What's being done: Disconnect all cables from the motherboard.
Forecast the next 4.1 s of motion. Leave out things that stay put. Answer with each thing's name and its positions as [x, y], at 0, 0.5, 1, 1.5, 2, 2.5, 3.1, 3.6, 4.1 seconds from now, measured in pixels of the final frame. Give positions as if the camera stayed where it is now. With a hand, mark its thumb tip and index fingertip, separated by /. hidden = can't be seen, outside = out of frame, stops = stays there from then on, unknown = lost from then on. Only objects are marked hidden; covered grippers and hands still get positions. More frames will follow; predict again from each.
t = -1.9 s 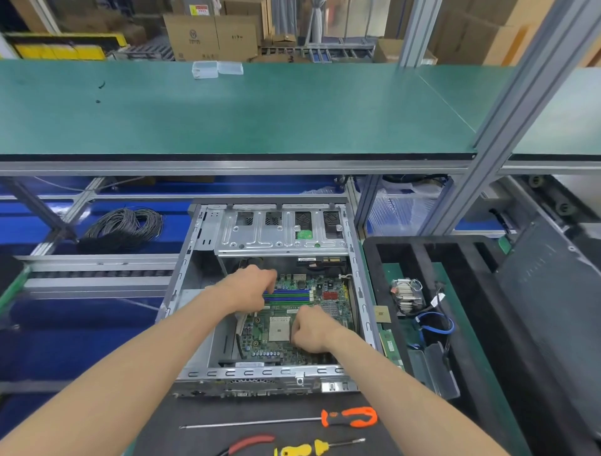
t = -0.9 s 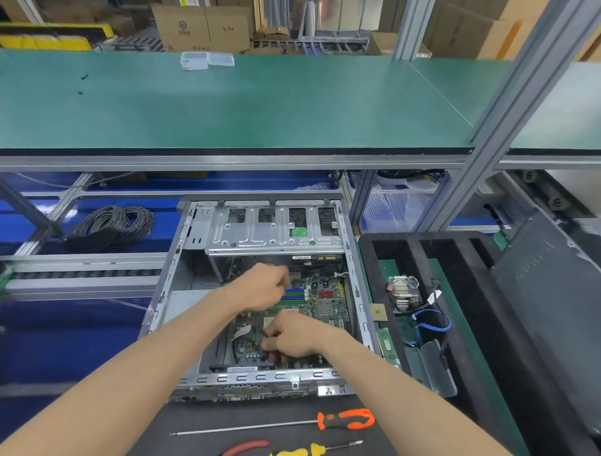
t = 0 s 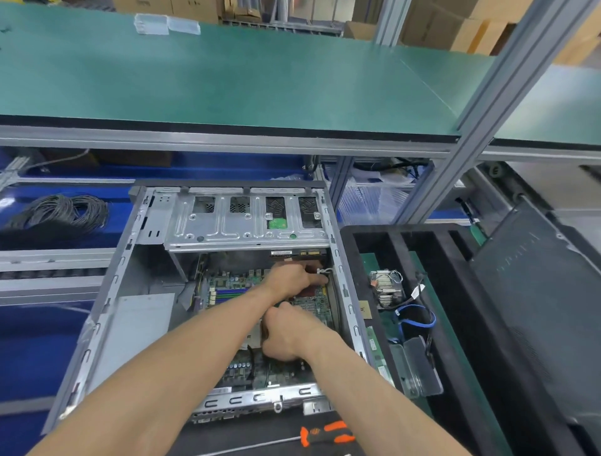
left hand: [326, 276]/[320, 267] [323, 275]/[307, 285] [325, 274]/[303, 286] [327, 274]/[322, 277] [294, 267]/[291, 276] [309, 266]/[302, 269] [302, 262]/[302, 272] [310, 266]/[299, 272] [290, 262]/[274, 261]
right hand: [271, 337]/[270, 319] [276, 337]/[275, 324] [277, 336]/[275, 321] [277, 338]/[275, 323] [273, 334]/[273, 323] [274, 335]/[273, 319] [284, 332]/[288, 318] [282, 333]/[288, 318] [281, 331]/[289, 310]

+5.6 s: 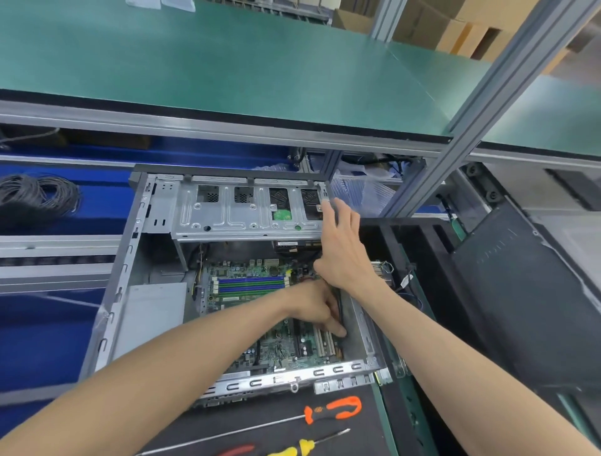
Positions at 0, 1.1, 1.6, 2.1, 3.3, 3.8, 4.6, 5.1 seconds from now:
black cable with orange connector: [335, 315] [343, 330] [315, 315] [310, 278] [315, 324] [322, 323] stops
left hand: [345, 334]/[334, 325] [354, 340]/[342, 338] [328, 301]/[325, 310] [321, 268]/[295, 266] [329, 303]/[331, 299] [316, 303]/[310, 295] [197, 268]/[201, 266] [204, 265]/[203, 264]

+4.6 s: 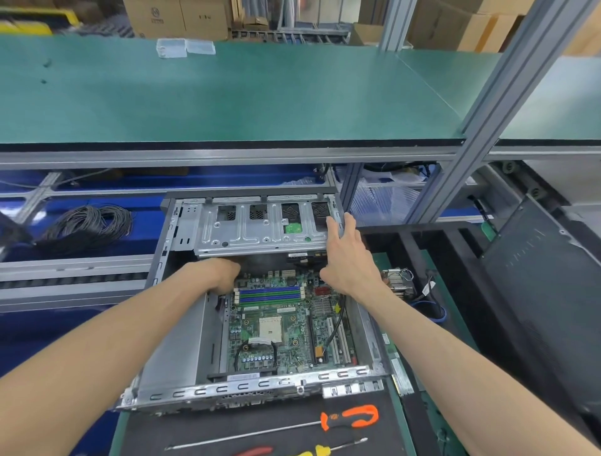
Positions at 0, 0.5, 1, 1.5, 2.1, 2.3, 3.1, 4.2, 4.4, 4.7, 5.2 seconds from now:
black cable with orange connector: [333, 330] [333, 330] [333, 330] [327, 324] [319, 316] [323, 318] [314, 272] [325, 270] stops
left hand: [219, 280]/[224, 278] [225, 277]/[225, 277] [344, 328]/[324, 308] [333, 282]/[339, 277] [335, 300]/[334, 305] [336, 296]/[332, 304] [311, 270]/[303, 276] [317, 270]/[294, 261] [324, 270]/[299, 261] [335, 276]/[328, 284] [324, 269]/[324, 272]
right hand: [327, 268]/[330, 220] [329, 268]/[329, 222] [328, 268]/[330, 221] [330, 266]/[331, 220] [329, 267]/[330, 221] [331, 266]/[330, 222] [319, 268]/[330, 219] [344, 251]/[331, 212] [346, 252]/[331, 212] [341, 242]/[329, 212] [340, 240]/[330, 212]

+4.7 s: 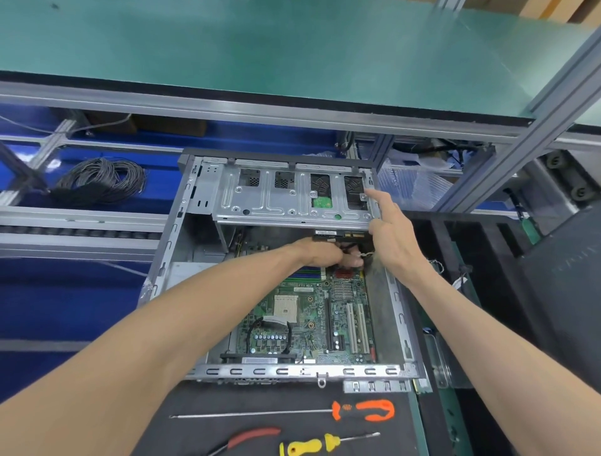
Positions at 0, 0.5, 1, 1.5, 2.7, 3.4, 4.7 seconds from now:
black cable with orange connector: [348, 249] [348, 251] [353, 250] [347, 252] [336, 251] stops
left hand: [362, 260]/[352, 268] [350, 251]/[349, 254] [311, 268]/[339, 230] [339, 249]/[345, 248] [321, 247]/[309, 251] [300, 281]/[291, 283] [261, 414]/[259, 413]
right hand: [376, 224]/[365, 189] [375, 221]/[367, 188] [374, 220]/[366, 187] [373, 220]/[367, 187] [369, 218]/[367, 188] [344, 262]/[342, 226] [336, 430]/[323, 415]

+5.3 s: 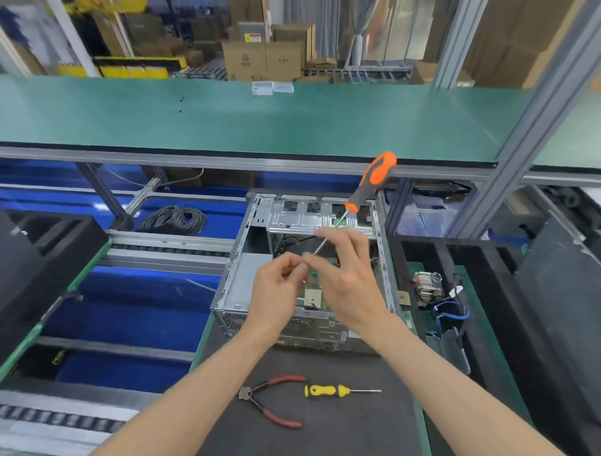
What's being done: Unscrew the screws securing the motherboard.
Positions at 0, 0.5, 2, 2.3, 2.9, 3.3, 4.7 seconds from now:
long screwdriver with orange and black handle: [329, 237] [314, 202] [291, 206] stops
left hand: [305, 265]/[313, 272] [310, 222]/[314, 217] [291, 218]/[291, 210] [290, 218]/[290, 214] stops
right hand: [326, 255]/[313, 251] [306, 203]/[305, 208] [286, 204]/[289, 215] [284, 205]/[291, 219] [284, 205]/[292, 218] [284, 205]/[291, 219] [267, 162]/[283, 159]

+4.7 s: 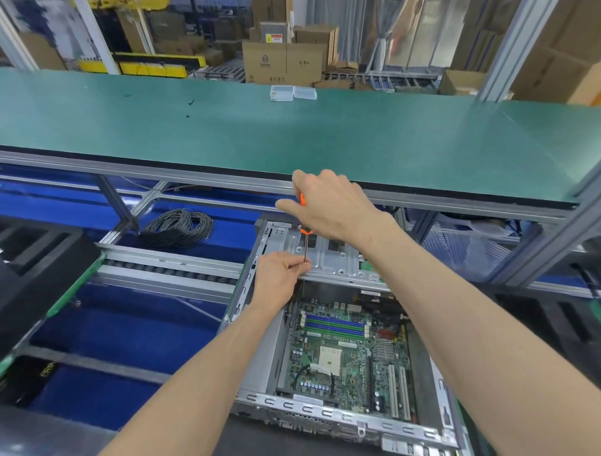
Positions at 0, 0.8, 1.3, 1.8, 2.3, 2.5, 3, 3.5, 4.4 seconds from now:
right hand: [285, 198]/[306, 194] [311, 218]/[299, 217] [309, 214]/[298, 216] [308, 216]/[296, 213] [310, 213]/[298, 206] [290, 194]/[306, 196] [290, 195]/[305, 195] [290, 205]/[305, 197] [309, 213]/[293, 206]

